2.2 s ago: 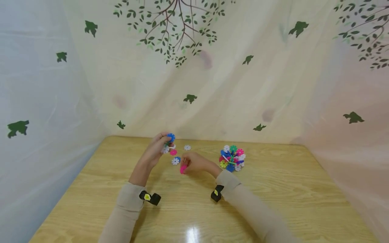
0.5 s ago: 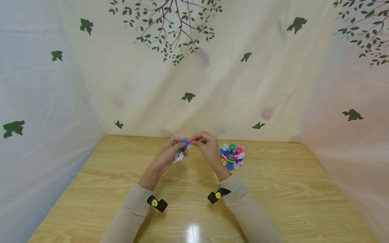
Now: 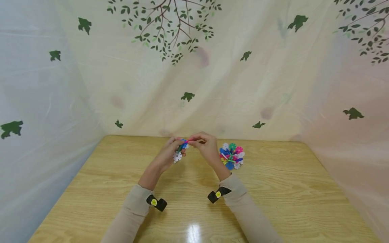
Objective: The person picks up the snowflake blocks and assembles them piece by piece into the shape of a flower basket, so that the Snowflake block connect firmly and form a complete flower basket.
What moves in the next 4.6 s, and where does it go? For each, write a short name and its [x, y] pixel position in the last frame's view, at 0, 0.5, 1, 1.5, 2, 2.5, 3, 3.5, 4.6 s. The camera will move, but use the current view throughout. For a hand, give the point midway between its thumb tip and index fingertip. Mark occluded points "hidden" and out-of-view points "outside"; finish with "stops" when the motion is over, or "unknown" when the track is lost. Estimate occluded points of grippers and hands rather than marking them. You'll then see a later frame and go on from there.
snowflake block chain (basket handle): [181, 151] [169, 144] [164, 143] [169, 145] [174, 146] [174, 145] [176, 145] [175, 150] [164, 147]
pink snowflake block: [189, 141] [176, 135] [170, 134] [175, 136] [182, 140] [184, 139] [185, 139] hidden hidden
white snowflake block: [173, 160] [173, 160] [172, 160] [181, 160] [193, 138] [190, 139] [191, 139] [186, 141] [172, 135]
left hand: [184, 141] [173, 134] [169, 132] [174, 134] [181, 138] [182, 138] [184, 138] [186, 139] [171, 132]
right hand: [189, 140] [183, 150] [173, 160] [182, 160] [194, 137] [192, 137] [191, 137] [189, 138] [176, 162]

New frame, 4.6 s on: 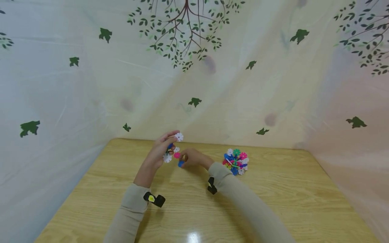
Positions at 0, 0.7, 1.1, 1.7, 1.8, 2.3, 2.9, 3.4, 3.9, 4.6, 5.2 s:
snowflake block chain (basket handle): [171, 148] [177, 154] [180, 156] [181, 157] [182, 157] [179, 155] [163, 147] [160, 147] [165, 148] [176, 154] [178, 154]
white snowflake block: [179, 137] [184, 142] [186, 145] [188, 145] [188, 145] [185, 142] [166, 133] [164, 133] [171, 137] [181, 142] [182, 143]
blue snowflake block: [181, 163] [196, 153] [195, 145] [195, 144] [194, 144] [192, 142] [174, 134] [172, 135] [177, 137] [188, 143] [189, 143]
pink snowflake block: [177, 155] [177, 155] [177, 155] [177, 155] [177, 155] [177, 155] [177, 155] [177, 155] [185, 159] [197, 143] [196, 144]
left hand: [178, 134] [184, 140] [187, 143] [190, 143] [190, 143] [189, 141] [170, 134] [169, 134] [175, 136] [186, 142] [187, 143]
right hand: [182, 164] [197, 152] [197, 145] [196, 145] [196, 145] [193, 143] [179, 153] [177, 155] [184, 159] [198, 141] [197, 141]

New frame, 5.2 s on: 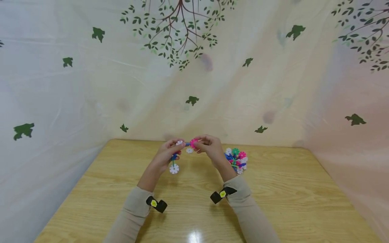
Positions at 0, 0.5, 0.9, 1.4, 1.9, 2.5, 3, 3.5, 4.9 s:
snowflake block chain (basket handle): [176, 155] [177, 154] [175, 156] [168, 152] [164, 150] [167, 153] [173, 155] [176, 158] [180, 160]
white snowflake block: [180, 143] [181, 144] [179, 145] [169, 142] hidden hidden hidden hidden hidden
pink snowflake block: [194, 144] [194, 143] [191, 144] [181, 139] [173, 134] [176, 137] [182, 140] [185, 142] [186, 144]
white snowflake block: [190, 151] [190, 151] [190, 151] [190, 151] [190, 151] [190, 153] [194, 143] stops
left hand: [185, 143] [187, 143] [187, 144] [179, 140] [171, 133] [174, 136] [181, 138] [185, 141] [187, 142]
right hand: [195, 141] [195, 141] [192, 142] [192, 139] [188, 148] [192, 153] [196, 143] stops

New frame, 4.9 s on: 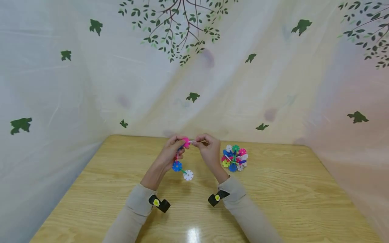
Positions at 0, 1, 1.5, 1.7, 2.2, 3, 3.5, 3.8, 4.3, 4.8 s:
snowflake block chain (basket handle): [180, 159] [162, 153] [160, 153] [161, 153] [167, 154] [172, 155] [173, 155] [174, 155] [182, 140] [191, 130]
white snowflake block: hidden hidden hidden hidden hidden hidden hidden hidden [179, 138] [189, 125]
blue snowflake block: hidden hidden hidden hidden hidden hidden hidden hidden [185, 134] [194, 124]
pink snowflake block: [186, 142] [168, 135] [166, 135] [167, 135] [173, 137] [179, 138] [180, 139] [181, 139] [190, 132] [201, 123]
white snowflake block: [193, 141] [174, 135] [173, 135] [174, 136] [179, 139] [186, 141] [187, 141] [187, 141] [197, 133] [208, 127]
white snowflake block: [174, 147] [174, 147] [174, 146] [176, 149] [190, 152] [194, 141] [193, 141] [193, 141] [202, 135] [212, 131]
left hand: [187, 140] [170, 134] [170, 134] [172, 135] [178, 137] [185, 139] stops
right hand: [195, 141] [178, 146] [173, 146] [176, 149] [190, 152] [196, 139] [195, 139] [194, 140] [203, 133] [212, 129]

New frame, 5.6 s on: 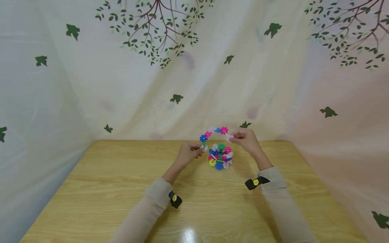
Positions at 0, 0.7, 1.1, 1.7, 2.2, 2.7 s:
snowflake block chain (basket handle): [213, 133] [220, 137] [221, 139] stops
pink snowflake block: [208, 134] [214, 137] [215, 139] stops
white snowflake block: [212, 130] [219, 134] [220, 136] stops
blue snowflake block: [218, 130] [225, 135] [226, 138] stops
pink snowflake block: [224, 130] [230, 136] [232, 139] stops
white snowflake block: [229, 134] [233, 141] [234, 144] stops
white snowflake block: [230, 138] [233, 144] [234, 148] [234, 150] stops
right hand: [230, 138] [235, 143] [236, 147] [237, 151] stops

